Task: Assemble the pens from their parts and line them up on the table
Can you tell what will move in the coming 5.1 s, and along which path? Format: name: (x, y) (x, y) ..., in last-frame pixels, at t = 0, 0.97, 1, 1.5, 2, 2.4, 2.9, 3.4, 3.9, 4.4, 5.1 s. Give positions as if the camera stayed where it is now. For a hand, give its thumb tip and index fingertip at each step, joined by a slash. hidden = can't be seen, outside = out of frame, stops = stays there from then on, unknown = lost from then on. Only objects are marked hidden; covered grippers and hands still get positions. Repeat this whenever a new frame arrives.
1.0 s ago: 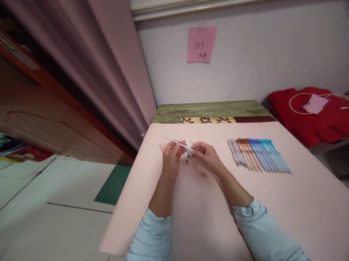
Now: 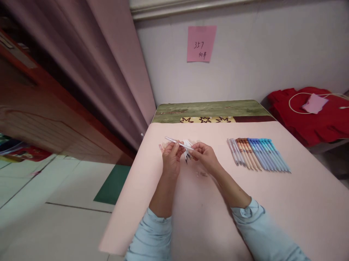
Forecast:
lilac pen barrel: (173, 141) (174, 140) (174, 140) (174, 141) (175, 141) (175, 140) (182, 138) (226, 143) stops
lilac pen grip with refill: (190, 149) (191, 149) (190, 149) (189, 149) (188, 150) (188, 150) (188, 150) hidden hidden hidden (231, 156)
left hand: (179, 143)/(179, 143) (180, 143)/(180, 144) (180, 143)/(180, 144) (181, 143)/(181, 144) (181, 143)/(180, 145) (181, 144)/(181, 145) (186, 144)/(187, 146) (172, 142)/(173, 145) unknown
right hand: (190, 150)/(192, 151) (193, 146)/(190, 152) (192, 147)/(190, 151) (192, 147)/(191, 155) (190, 149)/(191, 157) (189, 150)/(190, 156) (190, 154)/(192, 155) (229, 154)/(233, 154) (229, 153)/(235, 154) (207, 153)/(209, 155) (203, 153)/(201, 155)

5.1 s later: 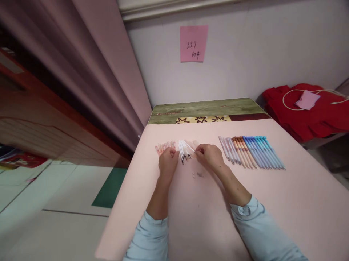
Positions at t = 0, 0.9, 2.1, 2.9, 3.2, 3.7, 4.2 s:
white pen refill: hidden hidden hidden hidden (178, 149) (177, 147) (170, 146)
left hand: (179, 153)/(177, 155) (186, 156)/(184, 157) (185, 155)/(183, 158) (187, 157)/(184, 159) (180, 152)/(180, 156) (183, 147)/(182, 149) (176, 145)/(173, 152)
right hand: (199, 153)/(198, 155) (195, 155)/(197, 156) (194, 155)/(196, 157) (195, 154)/(196, 154) (199, 153)/(201, 156) (194, 152)/(193, 153) (204, 144)/(205, 141)

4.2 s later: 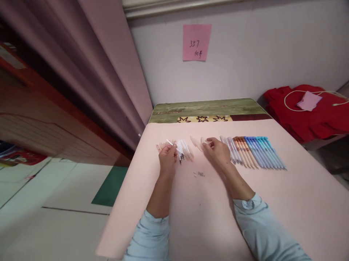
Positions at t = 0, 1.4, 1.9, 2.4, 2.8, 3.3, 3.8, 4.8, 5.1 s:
white pen refill: (172, 145) (171, 147) (169, 147) (169, 147) (174, 146) (179, 146) (192, 136) stops
pale pink pen grip: (206, 143) (204, 142) (192, 153) (192, 153) (191, 154) (189, 153) (197, 145) stops
left hand: (177, 144)/(174, 151) (172, 143)/(170, 150) (169, 143)/(171, 150) (169, 143)/(170, 149) (176, 143)/(175, 150) (184, 145)/(182, 150) (156, 144)/(155, 145) (161, 153)/(158, 151) (160, 156)/(157, 156)
right hand: (206, 143)/(207, 141) (209, 143)/(207, 147) (192, 155)/(192, 156) (193, 156)/(192, 157) (191, 157)/(191, 157) (190, 157)/(189, 157) (195, 147)/(196, 145) stops

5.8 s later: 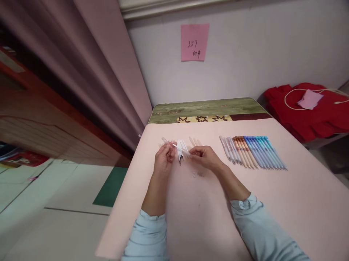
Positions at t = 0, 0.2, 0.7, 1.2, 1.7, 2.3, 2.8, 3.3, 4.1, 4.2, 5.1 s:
pale pink pen grip: (190, 154) (190, 154) (189, 154) (185, 151) stops
left hand: (171, 144)/(171, 145) (169, 143)/(170, 145) (173, 143)/(172, 145) (175, 143)/(174, 143) (175, 143)/(174, 143) (176, 143)/(175, 143) (176, 143)/(175, 143) (176, 144)/(175, 144) (177, 144)/(177, 144) stops
right hand: (190, 157)/(189, 156) (190, 158)/(189, 158) (190, 158)/(188, 157) (186, 153)/(188, 153) (186, 151)/(188, 156) stops

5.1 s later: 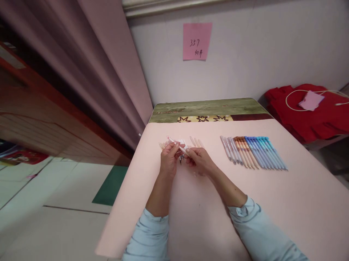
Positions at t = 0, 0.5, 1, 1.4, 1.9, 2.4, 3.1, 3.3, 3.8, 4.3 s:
pink pen barrel: (173, 142) (173, 141) (177, 141) (182, 141) (228, 142) (218, 141) (221, 142) stops
left hand: (179, 144)/(179, 144) (180, 144)/(180, 145) (185, 146)/(183, 148) (184, 145)/(184, 148) (178, 144)/(177, 147) (178, 144)/(178, 147) (163, 142)/(163, 144) (156, 144)/(155, 146) (163, 147)/(161, 148) (164, 146)/(164, 148)
right hand: (186, 149)/(186, 159) (183, 153)/(186, 155) (184, 152)/(185, 153) (188, 151)/(190, 153) (233, 149)/(235, 150) (225, 146)/(226, 147) (223, 149)/(225, 149) (222, 149)/(225, 149) (206, 149)/(210, 152) (204, 148)/(206, 149)

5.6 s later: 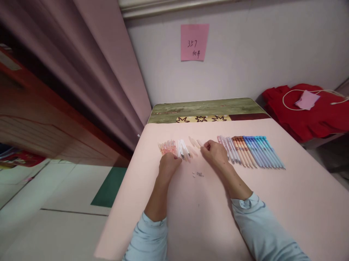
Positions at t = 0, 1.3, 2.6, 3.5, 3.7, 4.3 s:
white pen refill: (179, 150) (173, 143) (198, 135) (193, 137) (194, 137) (199, 134)
peach pen grip: (200, 144) (189, 153) (200, 146) (196, 149) (197, 148) (199, 147)
left hand: (179, 161)/(177, 163) (181, 146)/(179, 148) (166, 149)/(164, 153) (161, 150)/(158, 150) (157, 151)/(158, 152) (163, 150)/(159, 149)
right hand: (205, 148)/(206, 150) (190, 156)/(192, 156) (198, 142)/(200, 142) (195, 146)/(196, 146) (196, 146)/(196, 146) (198, 143)/(199, 144)

